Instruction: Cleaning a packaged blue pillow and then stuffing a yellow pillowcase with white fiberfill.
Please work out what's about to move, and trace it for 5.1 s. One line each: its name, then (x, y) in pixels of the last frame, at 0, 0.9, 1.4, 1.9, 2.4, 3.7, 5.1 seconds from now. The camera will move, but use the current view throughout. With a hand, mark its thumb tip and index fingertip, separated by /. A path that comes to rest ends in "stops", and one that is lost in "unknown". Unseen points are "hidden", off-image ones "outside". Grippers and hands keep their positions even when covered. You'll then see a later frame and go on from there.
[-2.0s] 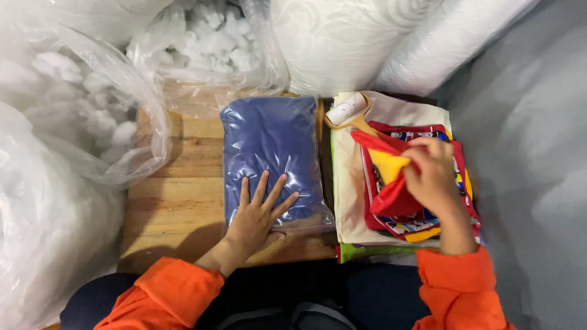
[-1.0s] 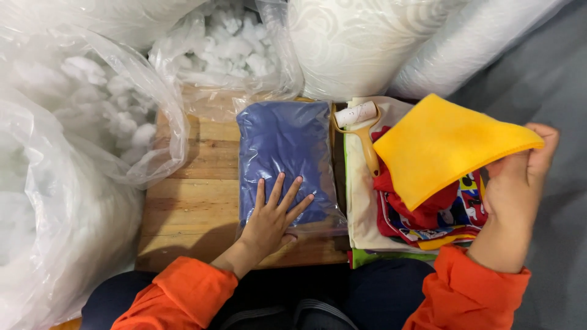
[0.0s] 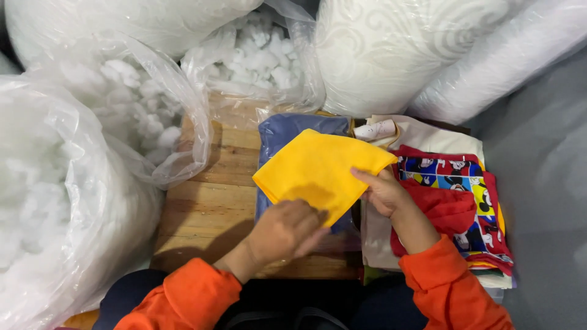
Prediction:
yellow cleaning cloth: (319, 174) (312, 190) (298, 186) (301, 161) (278, 194) (294, 180) (347, 128)
left hand: (329, 234)/(324, 222) (305, 189)/(286, 130) (310, 237)/(319, 221) (305, 250)/(324, 236) (295, 258)/(321, 238) (305, 249)/(320, 229) (295, 248)/(311, 232)
right hand: (353, 168)/(352, 161) (323, 204)/(322, 185) (307, 198)/(320, 180) (302, 158)/(285, 148) (283, 197)/(256, 198) (307, 174)/(283, 173) (352, 122)/(347, 109)

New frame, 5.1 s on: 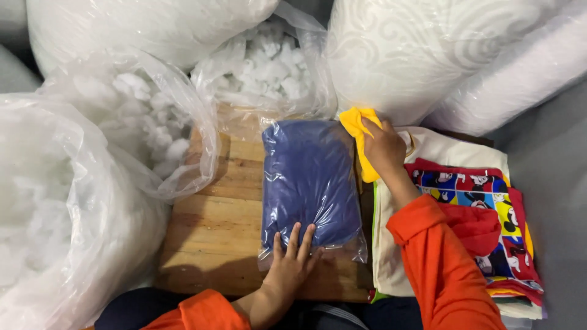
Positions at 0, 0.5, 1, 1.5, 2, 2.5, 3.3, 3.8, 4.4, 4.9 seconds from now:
blue pillow in clear plastic bag: (310, 185) (311, 187) (310, 184) (303, 187) (302, 182) (296, 185) stops
yellow cleaning cloth: (363, 139) (307, 141) (282, 195) (392, 126) (402, 132) (309, 167) (342, 132) (266, 169) (277, 211) (316, 158)
left hand: (306, 262)/(323, 246) (307, 264)/(322, 248) (298, 225)/(266, 202) (312, 216)/(289, 186) (330, 281)/(341, 232) (304, 295)/(312, 246) (298, 299)/(315, 252) (297, 290)/(313, 252) (298, 295)/(316, 251) (299, 299)/(315, 249)
right hand: (368, 134)/(363, 119) (316, 138)/(300, 128) (291, 197)/(274, 189) (394, 121)/(398, 101) (413, 127)/(419, 107) (317, 164)/(301, 149) (347, 133)/(339, 119) (275, 164)/(250, 163) (284, 206)/(265, 205) (327, 163)/(314, 144)

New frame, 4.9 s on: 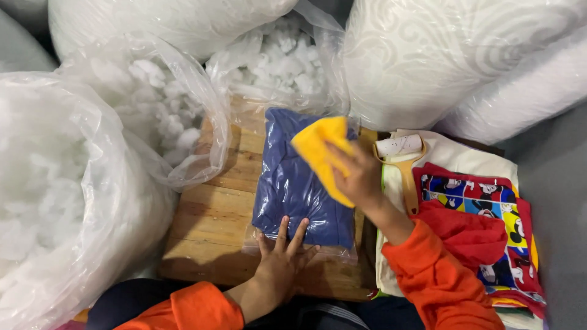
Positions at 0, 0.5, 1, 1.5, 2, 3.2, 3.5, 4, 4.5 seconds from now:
blue pillow in clear plastic bag: (307, 181) (308, 179) (308, 183) (307, 178) (310, 181) (310, 184) (310, 184) (313, 198) (127, 251)
yellow cleaning cloth: (327, 154) (346, 138) (293, 165) (273, 182) (343, 129) (343, 140) (385, 144) (390, 197) (346, 208)
left hand: (302, 294)/(320, 246) (304, 290)/(320, 242) (321, 230)/(273, 173) (316, 231)/(287, 186) (323, 235)/(275, 175) (322, 234)/(278, 175) (295, 200)/(248, 172) (319, 213)/(299, 196) outside/(107, 317)
right hand: (338, 160)/(326, 140) (346, 134)/(345, 120) (300, 172)/(288, 158) (281, 194)/(265, 182) (348, 125)/(346, 109) (346, 138)/(344, 126) (386, 141)/(390, 126) (398, 191)/(408, 167) (276, 295)/(286, 192)

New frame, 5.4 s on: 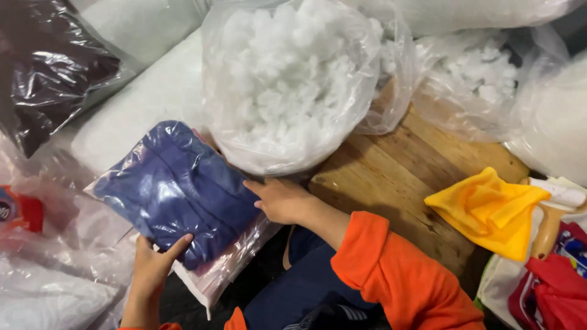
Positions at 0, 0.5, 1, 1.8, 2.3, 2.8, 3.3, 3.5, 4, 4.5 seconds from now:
blue pillow in clear plastic bag: (179, 194) (325, 187) stops
yellow cleaning cloth: (488, 211) (488, 211) (488, 211) (534, 197) outside (572, 284) stops
right hand: (255, 205)/(245, 184) (400, 285)/(401, 261) (584, 321)/outside outside outside outside outside outside outside outside

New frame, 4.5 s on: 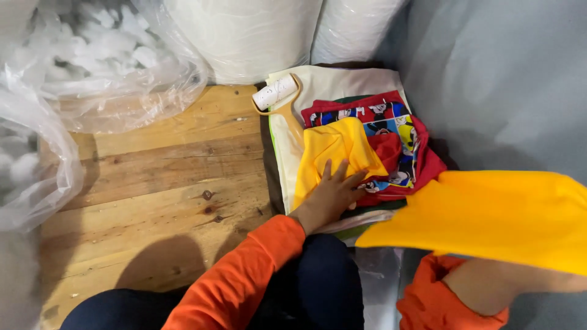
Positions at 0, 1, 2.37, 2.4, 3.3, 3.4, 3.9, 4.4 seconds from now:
yellow zippered pillowcase: (486, 218) (237, 173) (178, 204) (176, 208) (178, 215) (180, 214) (177, 206) (188, 213)
left hand: (351, 204)/(370, 193) (203, 240)/(213, 186) (158, 170)/(148, 153) (164, 173)/(154, 154) (171, 162)/(178, 156) (178, 165)/(183, 158) (159, 157)/(163, 153) (189, 166)/(190, 159)
right hand: (562, 198)/(546, 202) (320, 94)/(312, 108) (183, 177)/(187, 164) (178, 185)/(180, 177) (182, 178)/(181, 176) (185, 174)/(184, 172) (204, 170)/(203, 174) (199, 169)/(202, 174)

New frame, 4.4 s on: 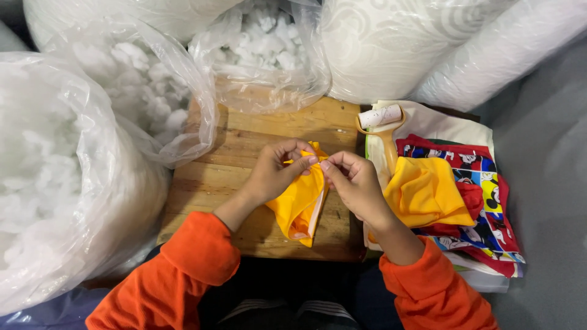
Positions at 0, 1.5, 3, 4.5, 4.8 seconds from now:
yellow zippered pillowcase: (301, 195) (267, 159) (302, 163) (332, 154) (301, 153)
left hand: (315, 158)/(315, 152) (330, 176)/(331, 169) (282, 150)/(261, 133) (260, 115)/(289, 119) (261, 122)/(278, 115)
right hand: (323, 162)/(321, 168) (334, 170)/(330, 181) (339, 179)/(337, 176) (389, 137)/(366, 135) (330, 175)/(328, 163)

